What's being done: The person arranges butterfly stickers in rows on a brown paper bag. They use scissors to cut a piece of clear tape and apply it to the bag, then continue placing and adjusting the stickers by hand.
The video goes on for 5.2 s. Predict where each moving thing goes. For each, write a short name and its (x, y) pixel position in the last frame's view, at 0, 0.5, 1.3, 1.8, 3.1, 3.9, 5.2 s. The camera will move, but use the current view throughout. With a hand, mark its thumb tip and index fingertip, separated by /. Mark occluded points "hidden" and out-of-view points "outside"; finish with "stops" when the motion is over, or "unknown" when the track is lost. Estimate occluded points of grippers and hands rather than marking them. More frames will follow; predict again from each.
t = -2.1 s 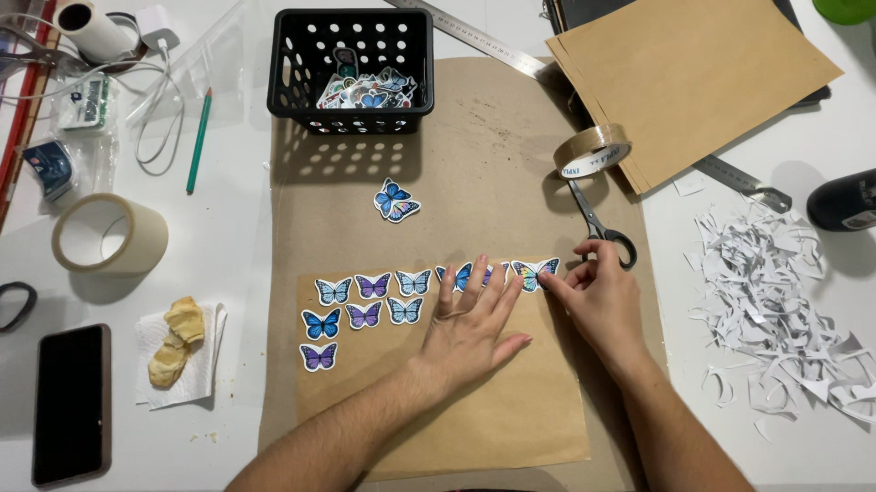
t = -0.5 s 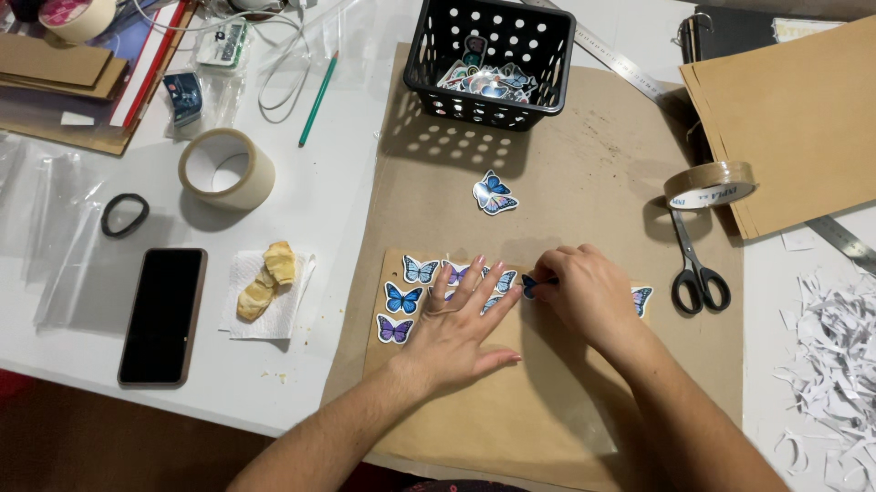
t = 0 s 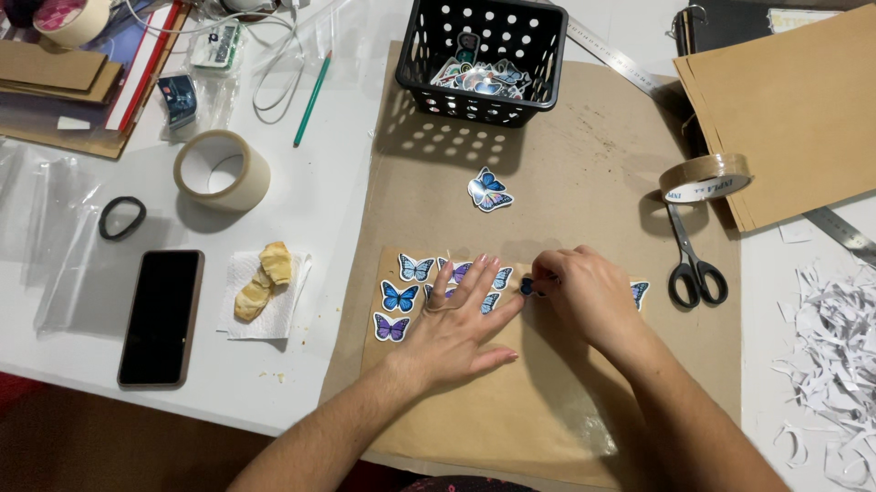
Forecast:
left hand: (520, 357)/(522, 297) (518, 354)/(525, 301) (517, 354)/(522, 303) (546, 374)/(563, 311) stops
right hand: (544, 286)/(544, 285) (532, 281)/(535, 277) (537, 280)/(558, 266) (578, 293)/(585, 274) (585, 289)/(587, 285) (594, 293)/(594, 290) (579, 283)/(578, 280)

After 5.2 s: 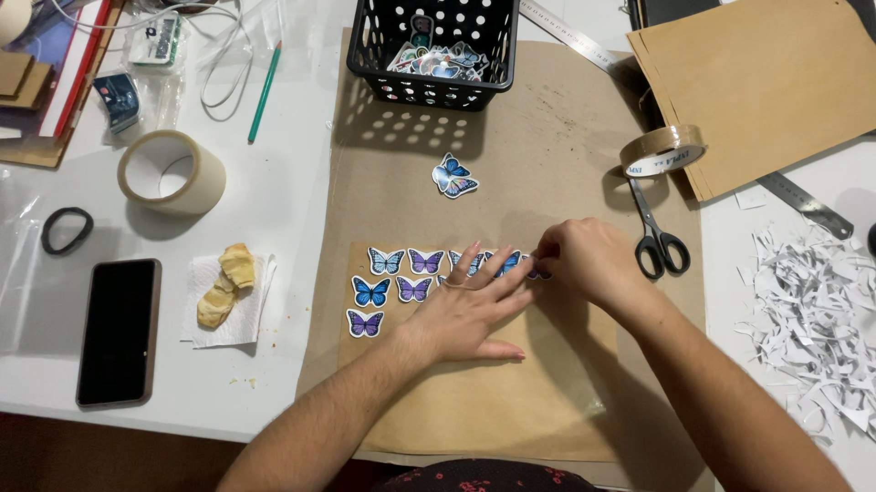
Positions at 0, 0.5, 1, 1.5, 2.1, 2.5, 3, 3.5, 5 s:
large multicolored butterfly sticker: (596, 270) (596, 270) (597, 273) (640, 259) (602, 275) (597, 275) (595, 271) (595, 273) (581, 287)
left hand: (524, 358)/(534, 294) (542, 358)/(537, 278) (555, 358)/(556, 279) (553, 357)/(555, 281) (555, 360)/(553, 276) (554, 359)/(555, 274) (555, 359)/(555, 274) (553, 362)/(568, 281) (387, 350)/(380, 231)
right hand: (548, 263)/(547, 260) (608, 260)/(620, 252) (583, 286)/(592, 281) (643, 272)/(645, 264) (592, 300)/(586, 288) (588, 298)/(583, 289) (588, 294)/(581, 287) (588, 295)/(581, 288) (495, 319)/(487, 298)

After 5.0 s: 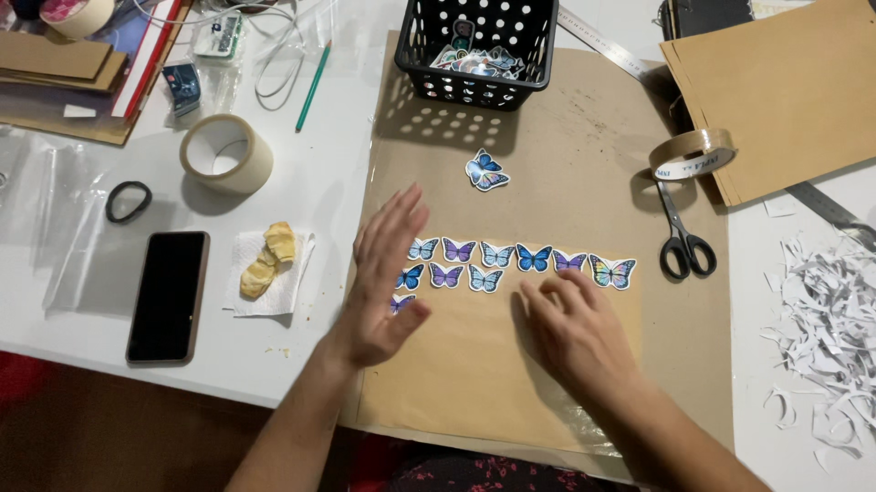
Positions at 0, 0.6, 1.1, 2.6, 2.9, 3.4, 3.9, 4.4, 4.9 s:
small piece of clear tape: hidden hidden hidden (510, 348) (507, 362) (509, 359) (507, 361) (522, 333) (521, 347)
left hand: (428, 313)/(426, 206) (476, 365)/(451, 259) (255, 363)/(366, 234) (474, 367)/(499, 402) (487, 382)/(507, 395) (504, 360)/(487, 316) (504, 369)/(496, 294) (471, 264)/(485, 280) (481, 189)/(493, 162)
right hand: (522, 307)/(515, 286) (508, 285)/(528, 250) (519, 281)/(499, 272) (519, 354)/(523, 363) (520, 355)/(526, 362) (515, 367)/(518, 370) (532, 380)/(520, 372) (538, 335)/(538, 331) (657, 332)/(670, 319)

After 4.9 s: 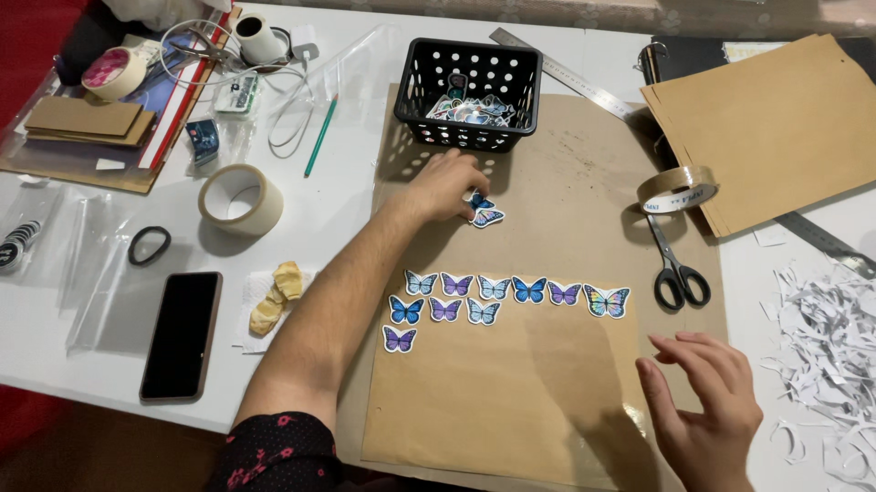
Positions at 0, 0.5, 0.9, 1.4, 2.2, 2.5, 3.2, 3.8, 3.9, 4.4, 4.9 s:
roll of clear tape with printed core: (677, 190) (677, 190) (677, 190) (677, 190) (677, 190) (677, 190) (677, 190) (677, 190) (677, 190) (677, 190) (646, 186)
blue butterfly sticker: (479, 204) (468, 195) (452, 404) (462, 437) (482, 426) (508, 375) (515, 303) (515, 303) (515, 305) (518, 311) (518, 311)
small piece of clear tape: (508, 373) (508, 386) (508, 398) hidden hidden hidden hidden hidden hidden hidden hidden
left hand: (477, 221)/(487, 196) (472, 192)/(467, 192) (456, 392)/(458, 390) (475, 421)/(472, 421) (485, 420)/(487, 420) (500, 390)/(479, 339) (535, 394)/(507, 312) (541, 399)/(512, 308) (545, 397)/(510, 311) (553, 379)/(509, 317) (540, 364)/(525, 325)
right hand: (647, 357)/(658, 344) (583, 347)/(591, 327) (510, 454)/(523, 395) (520, 428)/(517, 412) (523, 433)/(516, 419) (535, 387)/(535, 378) (525, 313)/(544, 291) (523, 315)/(541, 301) (523, 315)/(541, 306) (635, 233)/(658, 225) (631, 171)/(634, 183)

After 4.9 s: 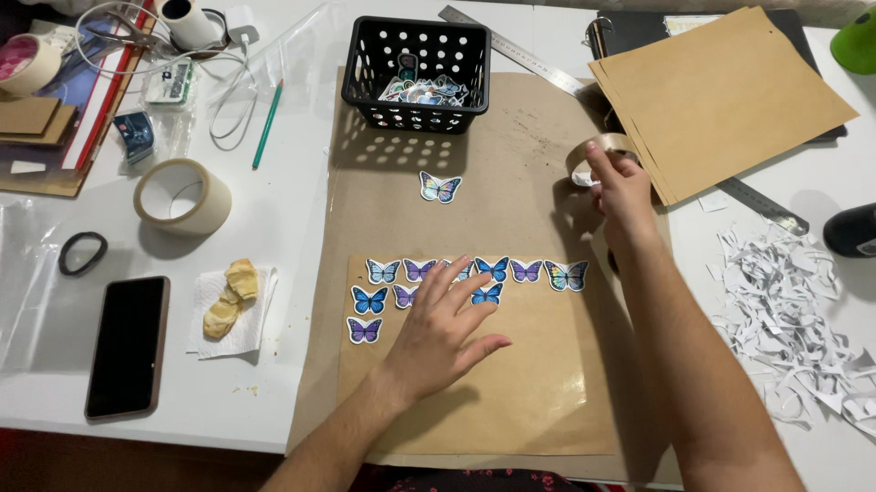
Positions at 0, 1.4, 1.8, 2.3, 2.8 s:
roll of clear tape with printed core: (602, 161) (680, 192) (696, 219) (647, 227) (636, 245)
black-handled scissors: hidden (581, 248) (563, 314) (567, 403) (567, 403)
left hand: (510, 343)/(493, 306) (593, 218)/(602, 209) (593, 254)/(608, 244) (590, 272)/(582, 238) (576, 253)/(574, 246)
right hand: (588, 147)/(591, 160) (768, 181)/(746, 224) (796, 207)/(770, 268) (731, 215)/(717, 267) (717, 243)/(702, 279)

